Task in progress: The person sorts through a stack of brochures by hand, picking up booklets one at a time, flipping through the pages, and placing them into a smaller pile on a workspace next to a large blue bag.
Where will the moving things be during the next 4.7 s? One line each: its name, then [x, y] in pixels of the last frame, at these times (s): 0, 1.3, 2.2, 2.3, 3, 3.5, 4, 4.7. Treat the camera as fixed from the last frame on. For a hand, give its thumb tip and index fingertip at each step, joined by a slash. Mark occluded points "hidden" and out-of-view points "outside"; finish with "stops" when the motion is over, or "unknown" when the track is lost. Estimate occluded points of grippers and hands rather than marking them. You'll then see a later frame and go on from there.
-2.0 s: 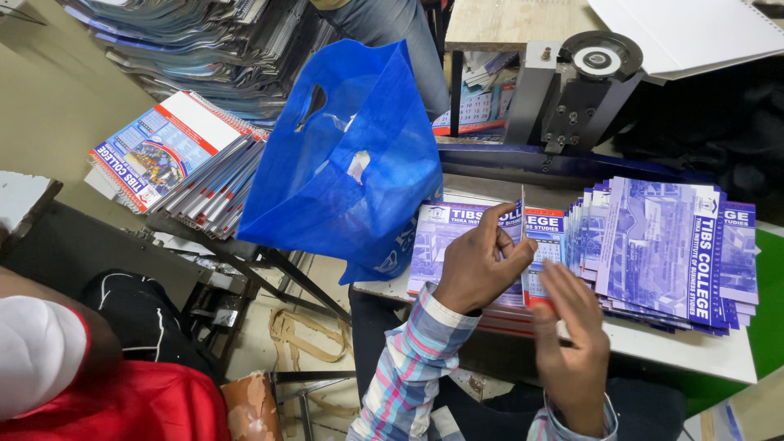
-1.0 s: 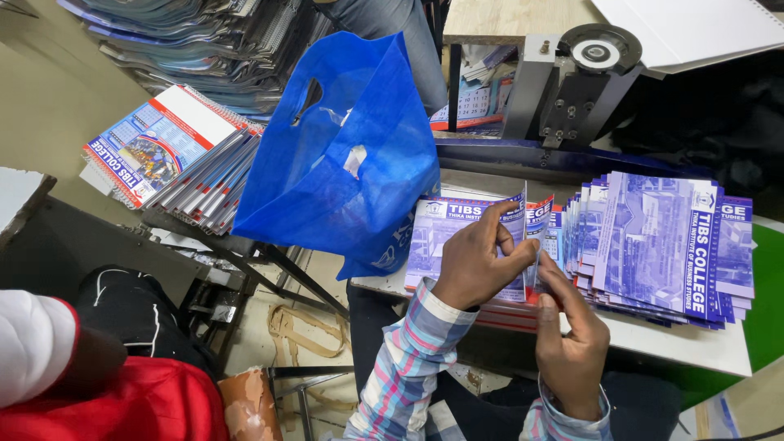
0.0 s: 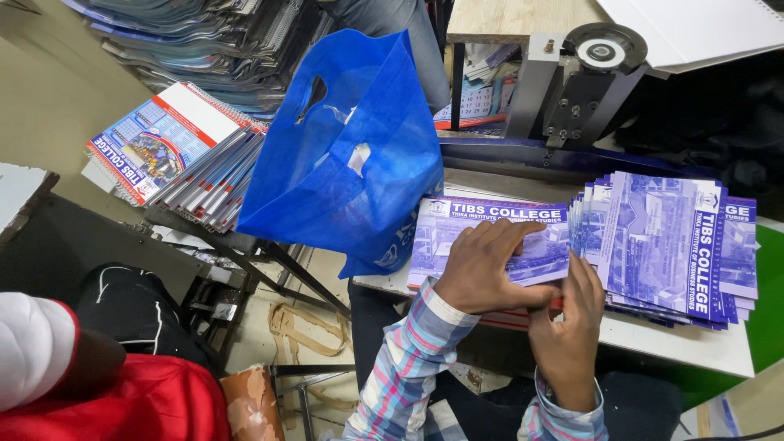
purple TIBS College calendar booklet: [490, 247] [491, 248] [492, 248] [492, 245] [501, 225] [511, 177] [540, 194] [545, 270]
left hand: [551, 292]/[541, 229] [550, 291]/[544, 237] [543, 269]/[542, 239] [551, 288]/[546, 244] [503, 232]/[515, 229] [518, 168]/[511, 177] [530, 208]/[526, 210] [476, 266]/[453, 215]
right hand: [544, 295]/[570, 253] [558, 294]/[578, 254] [547, 297]/[546, 283] [548, 298]/[541, 284] [548, 295]/[541, 280] [543, 295]/[538, 278] [548, 294]/[550, 277] [612, 308]/[609, 302]

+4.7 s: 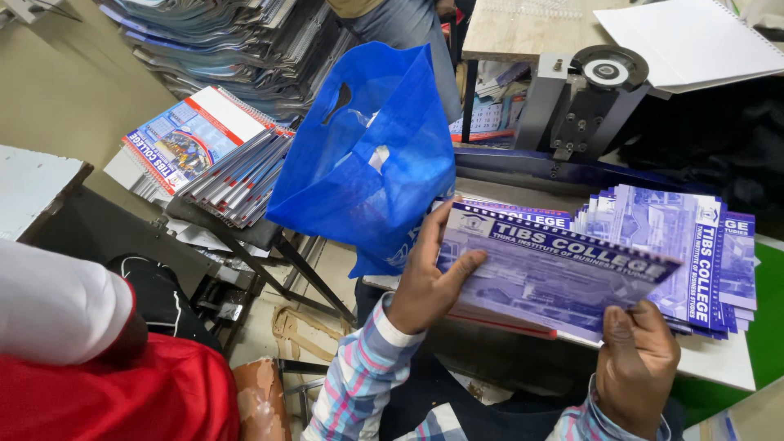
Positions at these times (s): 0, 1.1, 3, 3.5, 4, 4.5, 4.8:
purple TIBS College calendar booklet: [549, 269] [544, 284] [685, 256] stops
left hand: [485, 258]/[466, 212] [488, 266]/[481, 258] [530, 259]/[526, 239] [532, 259]/[527, 239] [527, 256]/[523, 236] [531, 260]/[527, 238] [465, 240]/[457, 228]
right hand: [612, 309]/[609, 304] [597, 308]/[602, 290] [767, 280]/[778, 272] outside [745, 302]/[734, 281] [577, 284]/[594, 252] [566, 284]/[594, 250]

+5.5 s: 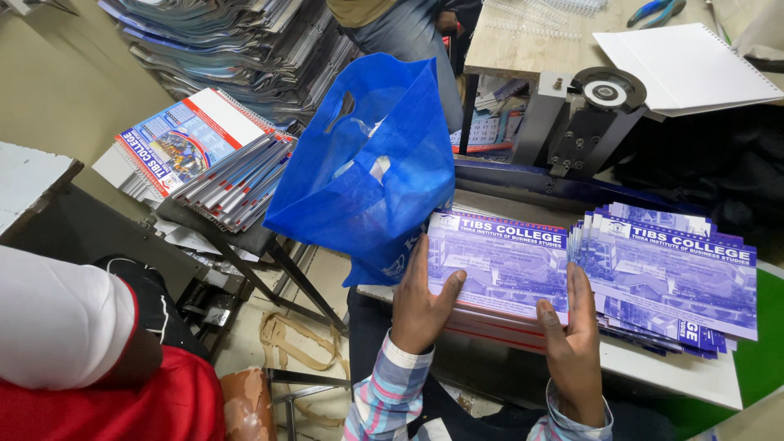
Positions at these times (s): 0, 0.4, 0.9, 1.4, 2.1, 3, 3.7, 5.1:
left hand: [461, 274]/[423, 234] [463, 280]/[425, 235] [513, 238]/[504, 220] [541, 263]/[514, 233] [528, 254]/[512, 213] [522, 255]/[502, 204] [504, 245]/[494, 204] [504, 240]/[502, 210]
right hand: [542, 300]/[578, 265] [547, 303]/[587, 268] [542, 301]/[573, 272] [541, 302]/[573, 269] [494, 316]/[536, 271] [488, 320]/[528, 270] [486, 325]/[520, 273] [487, 325]/[520, 289]

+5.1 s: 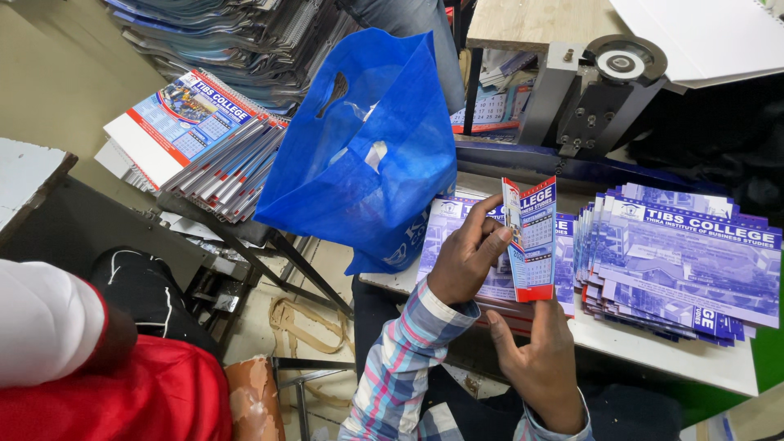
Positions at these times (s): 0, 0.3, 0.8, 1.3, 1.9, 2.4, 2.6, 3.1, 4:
purple TIBS College calendar booklet: [497, 247] [495, 248] [501, 245] [505, 244] [505, 244] [507, 242] [502, 238] [539, 289] [542, 280]
left hand: [507, 230]/[506, 197] [505, 229]/[507, 200] [508, 229]/[516, 211] [534, 258]/[529, 233] [534, 261]/[530, 236] [499, 290]/[510, 255] [460, 260]/[485, 233] [502, 303]/[516, 289] [476, 266]/[470, 247]
right hand: [490, 318]/[525, 280] [491, 317]/[523, 278] [495, 317]/[527, 286] [497, 316]/[510, 294] [498, 315]/[507, 293] [508, 311]/[516, 288] [504, 311]/[513, 287] [634, 335]/[586, 285] [600, 305]/[611, 286]

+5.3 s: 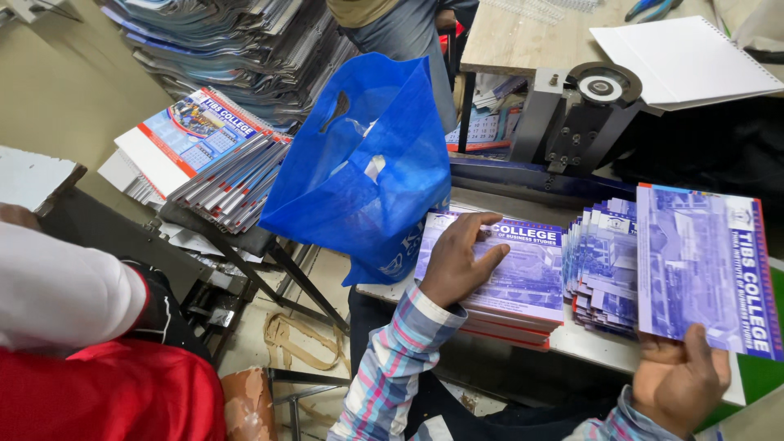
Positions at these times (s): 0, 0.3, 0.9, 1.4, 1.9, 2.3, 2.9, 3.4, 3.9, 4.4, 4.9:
purple TIBS College calendar booklet: [703, 269] [684, 272] [680, 269] stops
purple TIBS College calendar booklet: [491, 266] [491, 266] [491, 266] [491, 266] [491, 266] [491, 266] [492, 256] [491, 255] [485, 250] [489, 252] [495, 254]
left hand: [507, 246]/[497, 218] [514, 258]/[509, 238] [514, 259]/[511, 241] [514, 259]/[511, 242] [516, 258]/[513, 241] [517, 259]/[514, 242] [524, 269]/[517, 243] [523, 267]/[518, 244] [528, 268]/[502, 210] [510, 245]/[494, 203] [511, 243]/[494, 212]
right hand: [699, 322]/[722, 294] [667, 310]/[697, 291] [675, 315]/[653, 324] [589, 308]/[601, 282] [541, 301]/[569, 275] [538, 303]/[571, 273] [537, 305]/[573, 268] [537, 304]/[572, 268] [533, 305]/[552, 267] [492, 321]/[499, 280] [577, 372]/[579, 296]

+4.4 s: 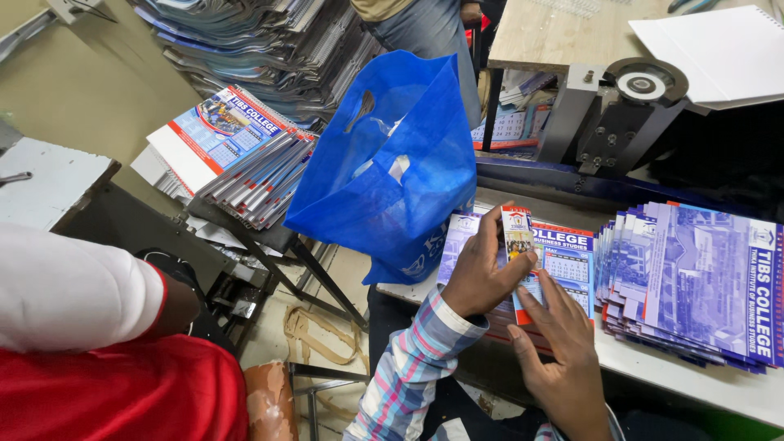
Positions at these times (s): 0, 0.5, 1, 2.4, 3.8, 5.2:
left hand: [532, 255]/[516, 210] [534, 252]/[516, 218] [534, 251]/[517, 219] [538, 254]/[523, 230] [541, 256]/[527, 228] [541, 258]/[530, 223]
right hand: [512, 332]/[520, 290] [604, 393]/[606, 311] [735, 433]/[650, 297] [564, 321]/[602, 286] [548, 319]/[580, 283] [547, 322]/[549, 288]

